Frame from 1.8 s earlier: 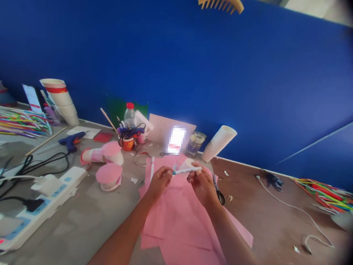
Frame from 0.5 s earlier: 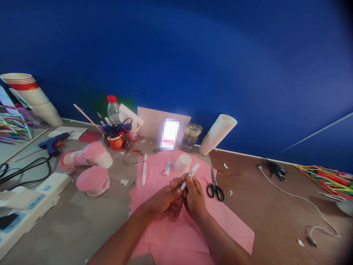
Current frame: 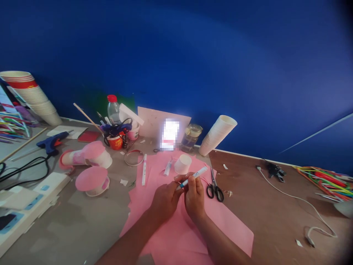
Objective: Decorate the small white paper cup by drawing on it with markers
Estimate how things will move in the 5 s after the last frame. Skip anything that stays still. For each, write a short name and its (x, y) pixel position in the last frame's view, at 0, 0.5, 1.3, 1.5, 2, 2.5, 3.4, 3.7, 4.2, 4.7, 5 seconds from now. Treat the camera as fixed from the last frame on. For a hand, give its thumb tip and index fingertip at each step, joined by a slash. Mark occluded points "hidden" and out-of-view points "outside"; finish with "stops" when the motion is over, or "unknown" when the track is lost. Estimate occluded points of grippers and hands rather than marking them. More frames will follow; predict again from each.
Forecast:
small white paper cup: (183, 163) (183, 163) (183, 163) (183, 164) (185, 171) (176, 180) (169, 174) stops
white marker with blue tip: (194, 177) (199, 172) (205, 167) (196, 164) (200, 171) (189, 175) (190, 199) (194, 199) (194, 198) (194, 199) (196, 196)
left hand: (183, 189)/(184, 189) (187, 194)/(184, 207) (169, 176)/(169, 177) (172, 178)/(172, 180) (165, 171)/(170, 173) (169, 173)/(181, 174) (165, 169)/(171, 173) stops
right hand: (192, 175)/(185, 179) (207, 165)/(201, 169) (195, 166)/(200, 161) (185, 169)/(193, 159) (193, 171)/(195, 164) (182, 178)/(184, 169) (187, 196)/(177, 188) (187, 190)/(183, 186) (186, 189)/(182, 188) (185, 189)/(181, 190) (189, 187)/(184, 187)

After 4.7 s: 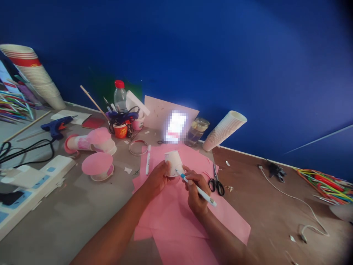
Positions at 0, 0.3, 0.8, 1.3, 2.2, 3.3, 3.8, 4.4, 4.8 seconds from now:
white marker with blue tip: (198, 190) (201, 188) (201, 189) (203, 184) (204, 189) (208, 187) (211, 182) stops
right hand: (190, 180)/(186, 181) (194, 178)/(189, 178) (192, 179)/(188, 180) (196, 176)/(193, 173) (195, 178)/(190, 184) (200, 176)/(196, 183) (202, 171)/(198, 177) stops

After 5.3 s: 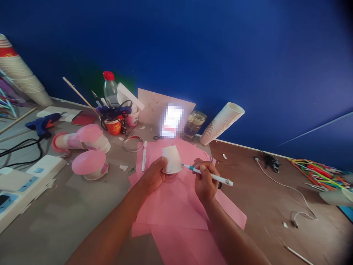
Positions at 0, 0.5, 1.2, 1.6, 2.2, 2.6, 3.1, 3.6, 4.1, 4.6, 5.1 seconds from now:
white marker with blue tip: (210, 175) (209, 178) (212, 174) (206, 169) (210, 178) (208, 177) (210, 176) (208, 178) (209, 172) (197, 178) (194, 178)
right hand: (202, 165)/(197, 171) (201, 168)/(197, 177) (204, 165)/(199, 172) (200, 164)/(197, 154) (190, 168)/(189, 169) (188, 168)/(188, 170) (191, 169)/(190, 172) (187, 169)/(186, 171) (201, 161)/(198, 156) (192, 166)/(193, 157) (186, 168)/(190, 158)

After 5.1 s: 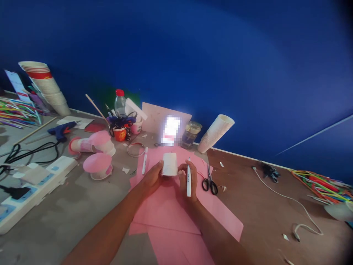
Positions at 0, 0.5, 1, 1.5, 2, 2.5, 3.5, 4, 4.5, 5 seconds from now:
white marker with blue tip: (189, 180) (186, 182) (191, 183) (197, 183) (195, 182) (196, 182) (194, 182) (195, 181) (195, 181) (193, 184)
right hand: (181, 172)/(186, 162) (180, 172)/(184, 162) (185, 172)/(187, 162) (186, 173)/(181, 172) (183, 173)/(178, 175) stops

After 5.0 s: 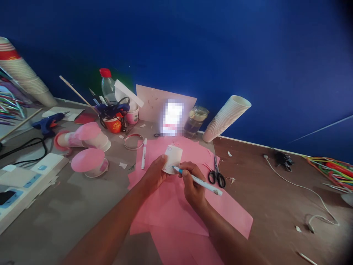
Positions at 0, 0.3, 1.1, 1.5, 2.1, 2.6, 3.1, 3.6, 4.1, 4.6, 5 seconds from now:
white marker with blue tip: (200, 182) (199, 181) (198, 181) (200, 181) (201, 182) (203, 179) stops
right hand: (184, 170)/(180, 171) (185, 168)/(180, 170) (184, 169)/(179, 170) (185, 170)/(180, 172) (186, 169)/(181, 171) (188, 167)/(182, 172) (189, 165)/(184, 169) (189, 165)/(184, 169) (189, 166)/(184, 170) (191, 164)/(186, 168) (189, 166)/(183, 171)

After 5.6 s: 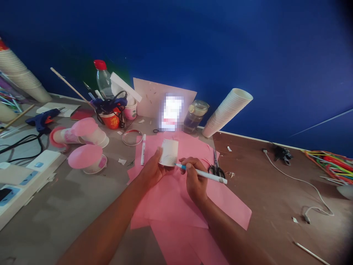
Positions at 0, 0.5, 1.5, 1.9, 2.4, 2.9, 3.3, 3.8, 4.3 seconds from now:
white marker with blue tip: (203, 174) (201, 174) (198, 177) (200, 174) (199, 175) (201, 176) (198, 178) (196, 179) (201, 175)
right hand: (188, 163)/(182, 167) (186, 162)/(181, 166) (183, 165)/(178, 167) (186, 163)/(180, 168) (184, 164)/(179, 168) (185, 165)/(180, 169) (182, 166)/(177, 168) (180, 167)/(176, 171) (186, 164)/(180, 167)

